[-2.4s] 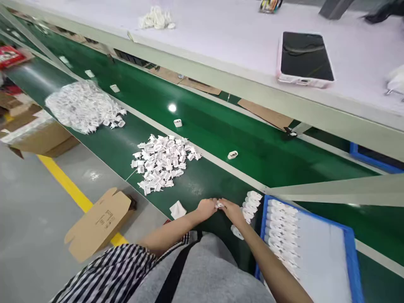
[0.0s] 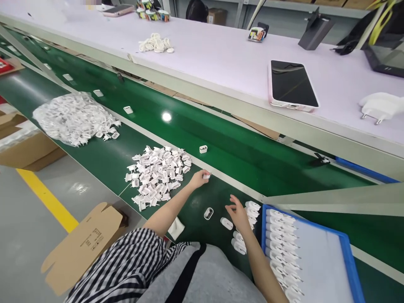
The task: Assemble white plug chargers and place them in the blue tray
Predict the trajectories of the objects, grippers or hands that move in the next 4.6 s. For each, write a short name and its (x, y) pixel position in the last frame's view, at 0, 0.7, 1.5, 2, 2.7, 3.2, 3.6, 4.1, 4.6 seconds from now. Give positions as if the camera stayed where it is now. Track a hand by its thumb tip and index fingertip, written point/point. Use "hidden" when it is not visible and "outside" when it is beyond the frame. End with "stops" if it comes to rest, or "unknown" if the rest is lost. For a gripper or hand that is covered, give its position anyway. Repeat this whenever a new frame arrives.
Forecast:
white charger housing: (208, 213) (210, 213) (215, 209) (215, 206) (215, 206) (232, 209) stops
white charger housing: (203, 149) (203, 149) (203, 149) (203, 149) (203, 149) (254, 167) (214, 192) (207, 204) (207, 205)
white plug insert: (206, 176) (219, 207) (216, 207) hidden hidden hidden hidden hidden hidden
white plug insert: hidden hidden hidden hidden hidden hidden hidden (187, 165) (212, 205)
left hand: (207, 181)/(209, 175) (209, 218)/(209, 209) (213, 210)/(213, 204) unknown
right hand: (227, 204)/(228, 193) (220, 209)/(217, 204) (220, 209)/(213, 202) (219, 207)/(215, 207) (221, 205)/(217, 206) (240, 214)/(238, 205) (232, 209)/(230, 205) (229, 208)/(227, 205) (212, 204)/(212, 208)

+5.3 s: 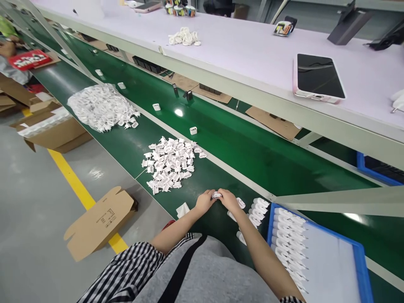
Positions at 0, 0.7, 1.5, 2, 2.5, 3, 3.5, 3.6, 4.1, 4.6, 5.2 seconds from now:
white charger housing: (193, 130) (193, 130) (193, 130) (193, 130) (193, 130) (193, 130) (193, 130) (193, 130) (193, 130) (193, 130) (245, 169)
left hand: (215, 199)/(215, 191) (214, 197)/(213, 192) (215, 198)/(214, 195) (214, 198)/(214, 196) (214, 195)/(214, 194) (215, 196)/(215, 193) (215, 199)/(213, 195) (216, 198)/(214, 195) (216, 197)/(216, 199) (215, 197)/(215, 199) (215, 197)/(218, 194)
right hand: (219, 195)/(216, 195) (219, 195)/(215, 191) (219, 195)/(218, 195) (220, 198)/(218, 197) (219, 196)/(218, 194) (218, 197)/(219, 195) (218, 198)/(218, 196) (218, 197)/(218, 195) (219, 198)/(218, 195) (216, 198)/(215, 197) (240, 180)/(240, 177)

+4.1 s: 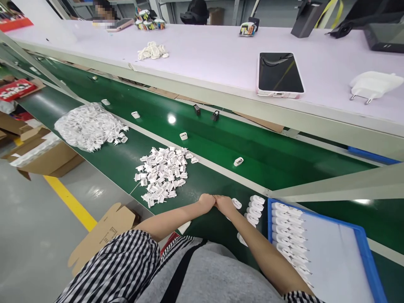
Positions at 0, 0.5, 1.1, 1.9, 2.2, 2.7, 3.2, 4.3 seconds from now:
white charger housing: (238, 162) (238, 162) (232, 175) (221, 186) stops
left hand: (211, 202)/(211, 203) (210, 202)/(210, 203) (210, 202)/(213, 198) (206, 204)/(204, 191) (207, 202)/(208, 195) (207, 198)/(211, 191) (208, 201)/(210, 193) (206, 199)/(206, 200)
right hand: (214, 202)/(213, 200) (211, 202)/(211, 201) (233, 180)/(233, 177) (212, 198)/(211, 199) (214, 200)/(210, 192) (211, 196)/(209, 195) (213, 198)/(209, 195) (211, 200)/(211, 198)

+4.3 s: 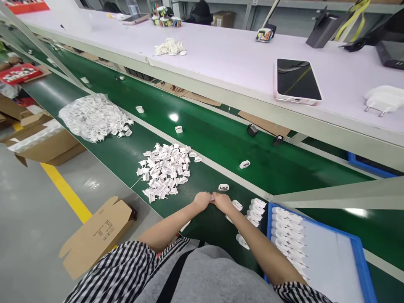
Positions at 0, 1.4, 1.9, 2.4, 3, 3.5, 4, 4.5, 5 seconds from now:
white charger housing: (244, 164) (244, 164) (244, 164) (287, 181) (260, 186) (239, 190) stops
left hand: (208, 199)/(208, 199) (210, 203)/(207, 201) (208, 207)/(210, 201) (212, 206)/(215, 201) (210, 205)/(216, 198) (208, 205)/(209, 190) (208, 205)/(213, 199) stops
right hand: (213, 200)/(213, 198) (212, 200)/(213, 199) (246, 181)/(248, 172) (272, 182)/(275, 179) (231, 199)/(230, 182) (218, 201)/(218, 199) (213, 204)/(211, 199) stops

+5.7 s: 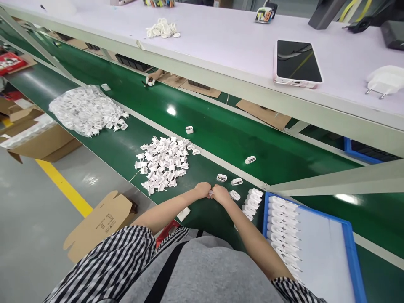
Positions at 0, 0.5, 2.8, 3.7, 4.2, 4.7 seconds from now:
white charger housing: (211, 194) (210, 193) (209, 196) (222, 190) (219, 193) (218, 192)
white charger housing: (250, 160) (250, 160) hidden (227, 172) stops
white charger housing: (189, 130) (189, 130) (189, 130) (189, 130) (189, 130) (252, 158)
left hand: (208, 197)/(207, 193) (205, 194)/(207, 192) (205, 197)/(208, 193) (224, 191)/(222, 179) (207, 187)/(212, 180) (182, 169)/(185, 163)

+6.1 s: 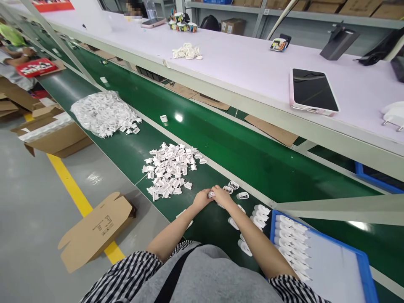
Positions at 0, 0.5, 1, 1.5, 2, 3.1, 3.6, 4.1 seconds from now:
white plug charger: (234, 223) (234, 223) (234, 223) (235, 222) (238, 216) (240, 215) stops
white charger housing: (223, 204) (223, 204) (223, 204) (223, 204) (224, 213) (235, 227) stops
white charger housing: (211, 194) (216, 195) (216, 189) (229, 199) (239, 213) (259, 225) (260, 223) (254, 216)
left hand: (212, 199)/(213, 192) (212, 196)/(212, 192) (211, 198)/(210, 198) (215, 204)/(221, 195) (221, 218)/(227, 205) (233, 234)/(239, 203) stops

